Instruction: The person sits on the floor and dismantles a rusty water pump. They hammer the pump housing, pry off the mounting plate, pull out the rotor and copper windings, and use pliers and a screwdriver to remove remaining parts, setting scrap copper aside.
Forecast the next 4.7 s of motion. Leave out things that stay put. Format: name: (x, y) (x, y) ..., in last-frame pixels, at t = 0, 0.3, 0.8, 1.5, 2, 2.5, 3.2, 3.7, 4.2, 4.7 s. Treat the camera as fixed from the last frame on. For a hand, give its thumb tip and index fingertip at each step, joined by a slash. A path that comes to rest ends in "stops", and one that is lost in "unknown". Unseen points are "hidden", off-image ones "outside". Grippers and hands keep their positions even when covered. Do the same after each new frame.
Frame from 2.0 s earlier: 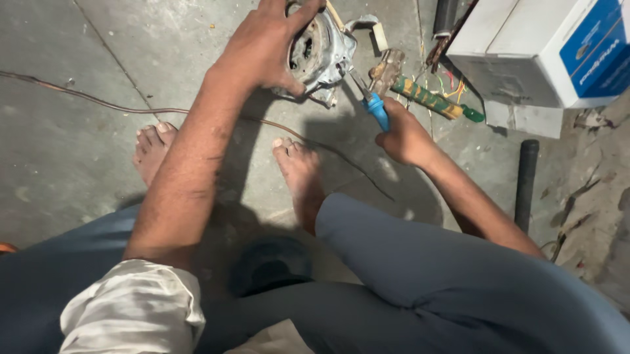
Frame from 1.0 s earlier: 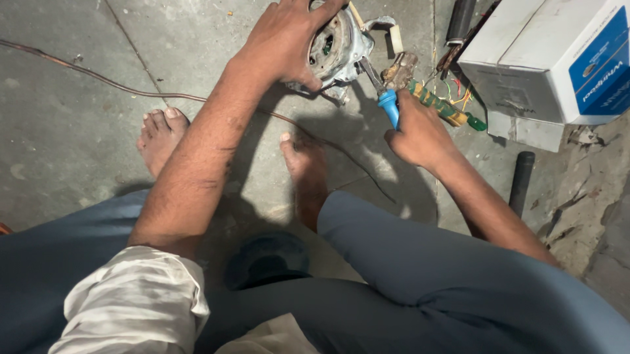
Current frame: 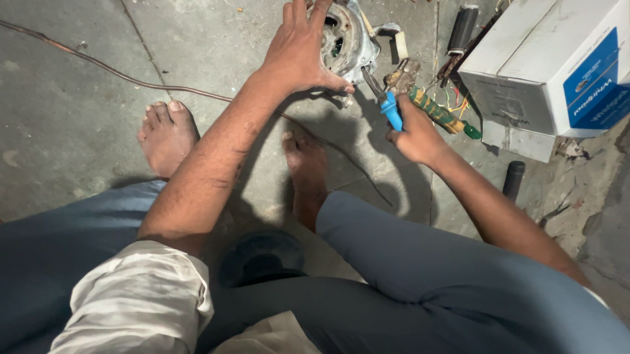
rusty metal pump motor housing: (340, 44) (340, 42) (342, 44) (343, 53) (342, 50) (344, 48) (337, 5) (348, 10) (363, 29) (381, 31)
blue-handled pliers: (388, 103) (391, 101) (390, 105) (384, 122) (379, 139) (388, 135) (387, 143) stops
left hand: (344, 92)/outside (343, 91)/outside (345, 93)/outside (342, 102)/(329, 5) (346, 94)/outside (342, 94)/outside (354, 45)/outside outside (336, 19)/(345, 10) (373, 54)/outside
right hand: (391, 136)/(395, 108) (390, 134)/(398, 104) (389, 137)/(401, 112) (389, 153)/(399, 136) (370, 162)/(382, 145) (378, 133)/(401, 123) (361, 25)/(374, 10) (347, 72)/(349, 62) (356, 99)/(379, 76) (382, 120)/(400, 112)

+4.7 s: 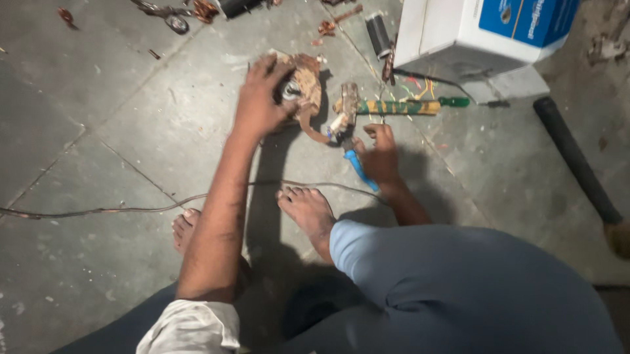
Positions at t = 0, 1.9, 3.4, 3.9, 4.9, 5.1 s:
rusty metal pump motor housing: (295, 88) (287, 89) (250, 109) (250, 109) (263, 111) (266, 112)
black cylindrical capacitor with white end: (378, 35) (372, 38) (316, 126) (306, 121) (310, 129) (310, 131)
left hand: (300, 106)/(289, 61) (292, 77)/(248, 39) (255, 140)/(230, 79) (256, 142)/(236, 77) (272, 146)/(254, 81) (273, 145)/(255, 82)
right hand: (355, 142)/(365, 128) (355, 32)/(374, 24) (313, 143)/(306, 115) (305, 136)/(293, 118) (317, 141)/(301, 125) (314, 146)/(299, 126)

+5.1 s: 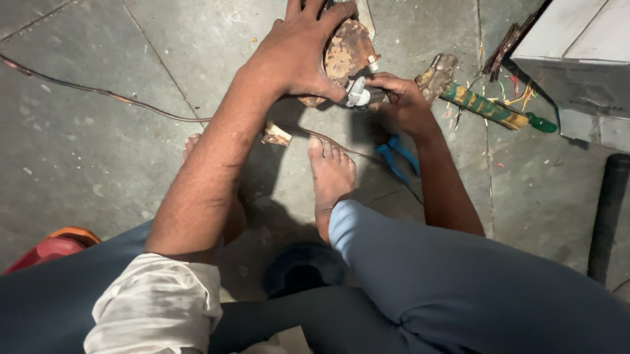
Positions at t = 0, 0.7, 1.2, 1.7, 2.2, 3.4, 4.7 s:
rusty metal pump motor housing: (345, 55) (343, 43) (346, 42) (341, 40) (345, 34) (312, 37) (346, 27)
black cylindrical capacitor with white end: (374, 95) (373, 91) (373, 87) (374, 82) (381, 73) (368, 59) (393, 62)
left hand: (335, 99)/(349, 9) (346, 79)/outside (349, 81)/outside (346, 75)/outside (356, 63)/outside (307, 33)/(293, 26) (364, 52)/outside
right hand: (370, 114)/(364, 84) (360, 104)/(375, 84) (363, 98)/(377, 81) (363, 88)/(377, 76) (365, 83)/(386, 68) (352, 75)/(363, 51) (379, 78)/(389, 47)

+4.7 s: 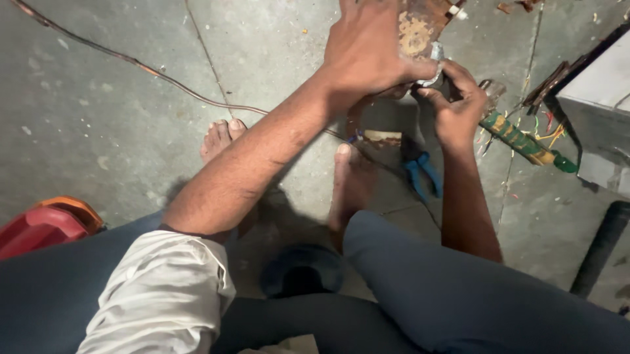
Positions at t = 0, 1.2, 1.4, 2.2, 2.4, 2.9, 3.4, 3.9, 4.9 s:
rusty metal pump motor housing: (411, 39) (408, 51) (409, 49) (408, 48) (408, 44) (400, 38) (380, 42) (385, 59) (399, 58)
black cylindrical capacitor with white end: (439, 81) (434, 87) (434, 88) (434, 89) (436, 82) (437, 82) (419, 72) (418, 73) (431, 73)
left hand: (425, 70)/outside (421, 73)/(406, 29) (425, 72)/(404, 26) (447, 73)/(419, 25) (440, 65)/(404, 26) (435, 67)/outside (410, 58)/outside (405, 52)/(428, 6) (403, 81)/(416, 37)
right hand: (420, 94)/(439, 65) (414, 96)/(433, 73) (414, 96)/(433, 73) (418, 94)/(436, 72) (420, 90)/(437, 67) (421, 91)/(434, 67) (401, 80)/(415, 51) (401, 80)/(412, 52) (407, 84)/(425, 49)

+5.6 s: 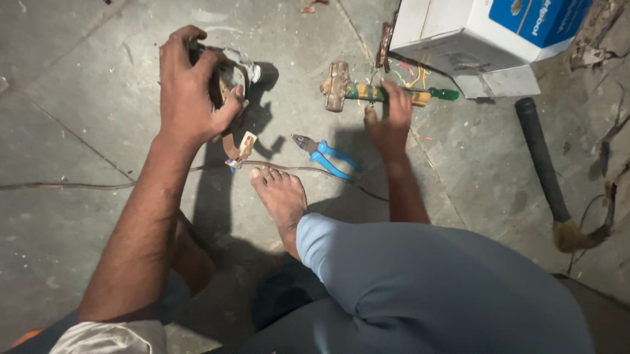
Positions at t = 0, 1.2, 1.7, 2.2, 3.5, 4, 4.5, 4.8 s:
rusty metal pump motor housing: (222, 79) (225, 81) (227, 88) (221, 83) (216, 79) (214, 76) (209, 75) (209, 75)
blue-handled pliers: (320, 152) (320, 152) (380, 148) (354, 136) (332, 139) stops
hammer with green and yellow handle: (368, 92) (420, 169) (410, 180) stops
right hand: (368, 108)/(379, 86) (403, 165)/(421, 154) (385, 137)/(381, 132) (349, 150)/(375, 123) (327, 148)/(355, 115) stops

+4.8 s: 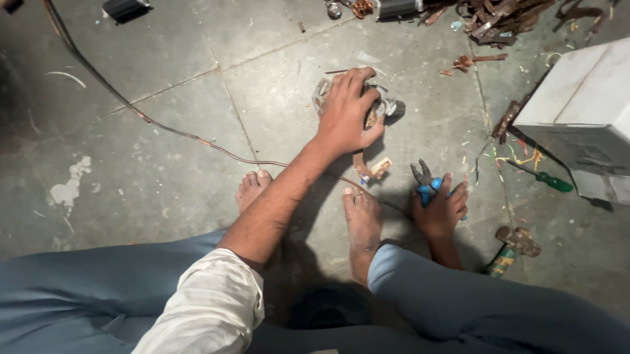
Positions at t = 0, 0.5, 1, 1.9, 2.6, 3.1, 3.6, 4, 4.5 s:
black cylindrical capacitor with white end: (395, 108) (395, 108) (395, 108) (389, 109) (398, 115) (394, 109) (391, 109) (387, 113) (473, 140)
left hand: (380, 122)/(374, 99) (379, 122)/(374, 98) (379, 122)/(374, 99) (369, 124)/(354, 62) (362, 134)/(359, 70) (367, 129)/(359, 63) (374, 128)/(363, 61) (376, 126)/(364, 60) (358, 129)/(349, 63)
right hand: (413, 194)/(452, 175) (412, 194)/(451, 175) (413, 191)/(454, 173) (391, 118)/(389, 96) (395, 134)/(384, 103) (397, 120)/(388, 97) (400, 117)/(388, 88) (395, 117)/(390, 90) (459, 144)/(483, 126)

